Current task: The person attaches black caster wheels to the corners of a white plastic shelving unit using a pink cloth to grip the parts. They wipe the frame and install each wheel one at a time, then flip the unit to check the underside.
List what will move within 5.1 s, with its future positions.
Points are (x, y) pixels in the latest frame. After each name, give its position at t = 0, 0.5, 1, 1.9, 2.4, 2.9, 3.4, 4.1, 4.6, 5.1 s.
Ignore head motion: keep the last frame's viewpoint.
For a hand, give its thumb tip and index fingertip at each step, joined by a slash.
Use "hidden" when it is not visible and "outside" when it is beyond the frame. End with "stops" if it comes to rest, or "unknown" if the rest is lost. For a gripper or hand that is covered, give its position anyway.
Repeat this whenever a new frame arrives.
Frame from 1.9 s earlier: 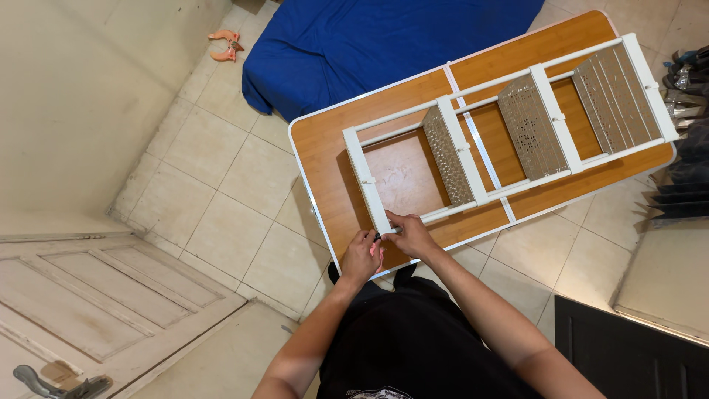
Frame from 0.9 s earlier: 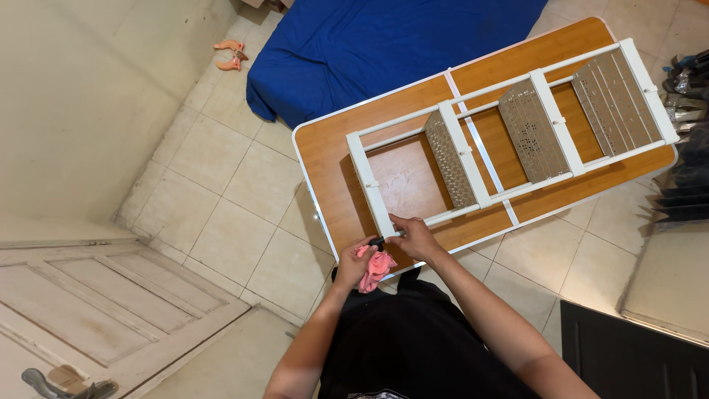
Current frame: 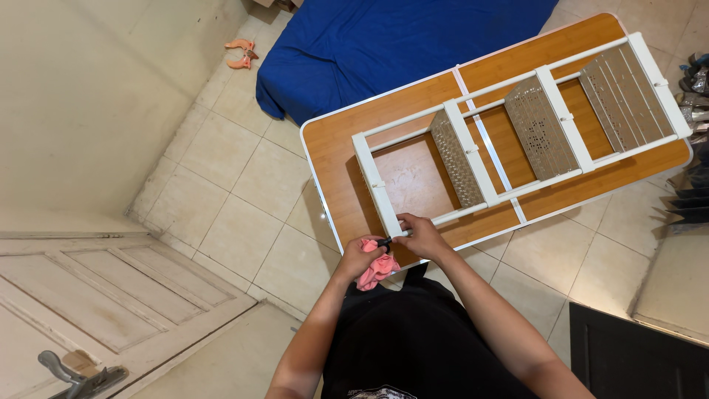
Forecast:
pink cloth: (377, 269) (345, 236) (347, 185) (354, 182) (356, 186) (358, 186) (356, 183) (358, 180) (358, 186) (357, 186)
black caster wheel: (383, 243) (341, 210) (339, 159) (349, 152) stops
left hand: (384, 248)/(383, 242) (343, 214)/(343, 206) (340, 162)/(342, 155) (353, 163)/(353, 153) stops
right hand: (395, 241)/(393, 219) (399, 241)/(402, 229) (380, 173)/(386, 147) (368, 167)/(362, 146) (368, 168)/(361, 148) stops

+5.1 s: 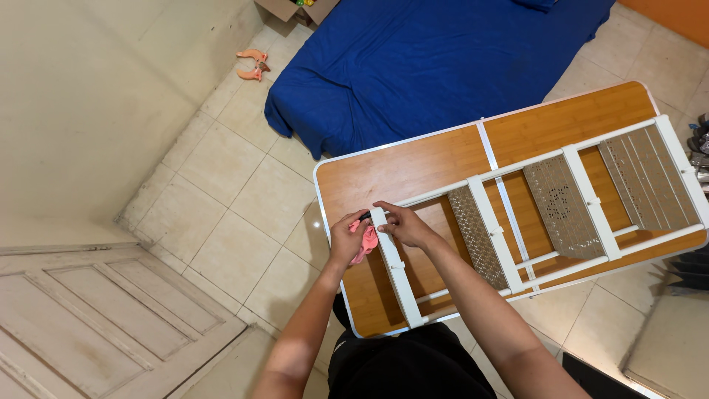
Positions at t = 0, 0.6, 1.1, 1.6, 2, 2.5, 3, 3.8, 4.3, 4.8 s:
pink cloth: (366, 242) (363, 244) (361, 251) (354, 279) (369, 301) (396, 384) outside (604, 320) (629, 285) (625, 277)
left hand: (367, 221)/(368, 210) (369, 223)/(359, 204) (369, 228)/(353, 208) (363, 256)/(350, 235) (370, 269)/(369, 270) (409, 351)/(405, 343) (445, 388)/(449, 373) (604, 283)/(613, 268) (626, 253)/(632, 235) (621, 246)/(625, 229)
right hand: (379, 229)/(374, 204) (379, 228)/(375, 201) (382, 230)/(389, 195) (407, 255)/(405, 228) (411, 282)/(403, 262) (424, 331)/(422, 328) (453, 394)/(455, 391) (606, 259)/(597, 260) (570, 225)/(564, 216) (533, 217)/(537, 216)

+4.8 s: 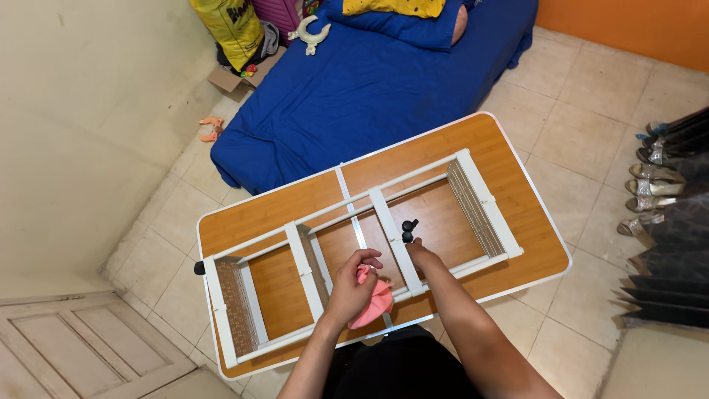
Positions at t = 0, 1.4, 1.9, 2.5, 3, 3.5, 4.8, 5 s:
pink cloth: (374, 300) outside outside outside outside (223, 394) (234, 389) (235, 387)
black caster wheel: hidden (226, 367) outside (172, 370) (190, 359) (226, 354) (235, 352) (239, 350)
left hand: (372, 272)/(379, 256) (219, 386)/(221, 357) outside (167, 382)/(160, 367) (184, 369)/(191, 355) (228, 358)/(232, 347) (234, 360)/(240, 343) (237, 356)/(244, 342)
right hand: (397, 244)/(414, 242) (233, 377)/(227, 351) outside/(190, 389) (191, 363)/(187, 350) (205, 360)/(205, 348) (243, 353)/(248, 329) (247, 346)/(253, 334) (248, 345)/(255, 333)

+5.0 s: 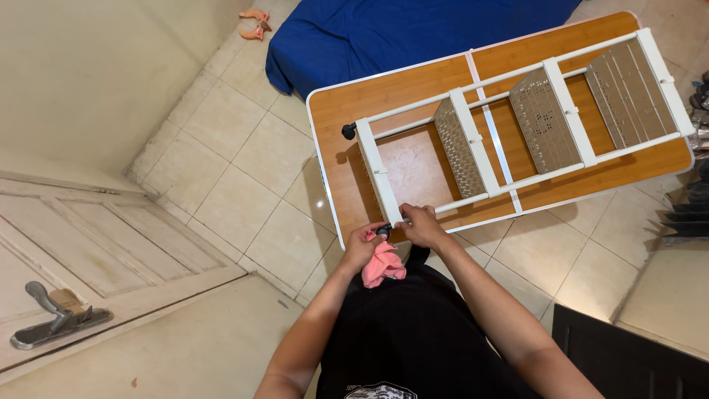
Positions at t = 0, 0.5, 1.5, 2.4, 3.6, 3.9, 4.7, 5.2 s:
pink cloth: (382, 264) (383, 264) (385, 261) (383, 262) (382, 269) (385, 266) (355, 274) (395, 269)
black caster wheel: (384, 231) (386, 228) (386, 226) (387, 231) (389, 229) (390, 230) (390, 251) (390, 251)
left hand: (384, 236)/(387, 224) (386, 236)/(388, 222) (390, 231)/(389, 220) (385, 224)/(390, 225) (392, 234)/(392, 227) (391, 229)/(396, 231) (371, 234)/(369, 235) (397, 229)/(406, 223)
right hand: (397, 225)/(400, 215) (398, 225)/(401, 216) (399, 224)/(402, 215) (398, 225)/(400, 216) (400, 226)/(404, 216) (402, 225)/(404, 215) (404, 226)/(410, 208) (424, 248)/(424, 242)

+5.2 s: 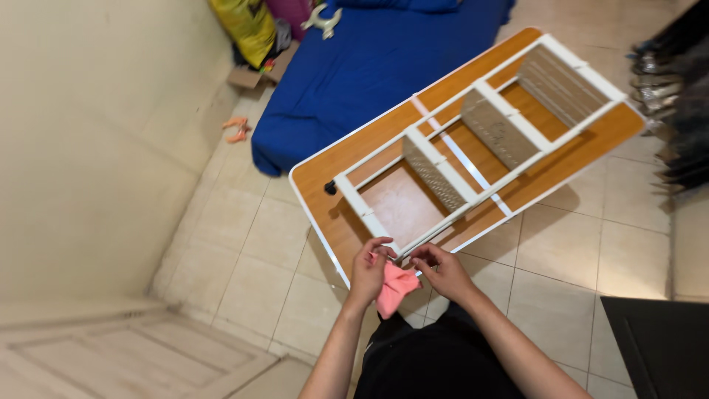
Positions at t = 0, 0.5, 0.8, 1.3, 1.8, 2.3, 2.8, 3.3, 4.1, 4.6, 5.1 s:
pink cloth: (395, 288) (496, 285) (587, 278) (644, 230) (641, 149) (656, 96) (590, 117) (592, 111) (649, 59) (634, 151) (631, 156)
black caster wheel: hidden hidden hidden (513, 126) (513, 126) (513, 126) (497, 136) (497, 140) (651, 56) (627, 134) (623, 139)
left hand: (385, 250)/(391, 243) (484, 241)/(496, 236) (570, 241)/(576, 233) (605, 180)/(600, 164) (602, 122)/(597, 110) (568, 121)/(552, 115) (522, 139)/(507, 138) (505, 151)/(498, 144) (655, 65)/(645, 47) (652, 130)/(627, 102) (660, 138)/(630, 105)
right hand: (416, 260)/(415, 255) (496, 284)/(493, 253) (597, 267)/(585, 245) (662, 228)/(652, 219) (657, 159)/(653, 150) (656, 102)/(671, 93) (610, 119)/(598, 117) (610, 111)/(601, 107) (655, 55)/(634, 35) (621, 115)/(578, 118) (611, 133)/(576, 139)

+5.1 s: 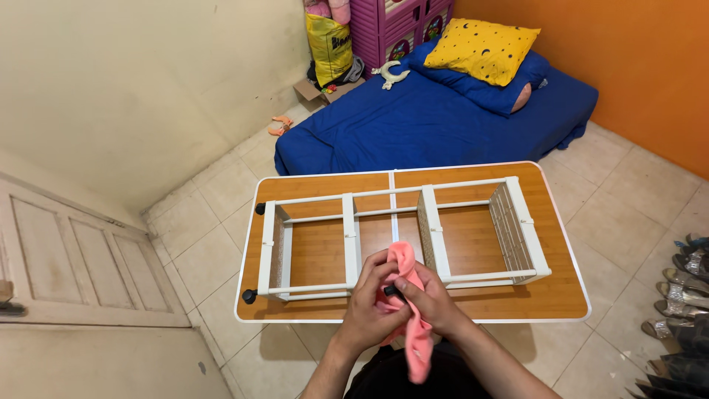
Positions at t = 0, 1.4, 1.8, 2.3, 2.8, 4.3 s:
pink cloth: (412, 310) (416, 297) (419, 295) (410, 303) (406, 323) (391, 300)
left hand: (410, 306)/(402, 264) (371, 294)/(367, 281) (362, 290)/(366, 280) (378, 307)/(371, 288) (378, 308)/(368, 292) (383, 306)/(377, 311)
right hand: (400, 280)/(387, 270) (406, 297)/(403, 277) (408, 306)/(410, 287) (405, 300)/(402, 281) (410, 299)/(391, 284) (404, 320)/(391, 301)

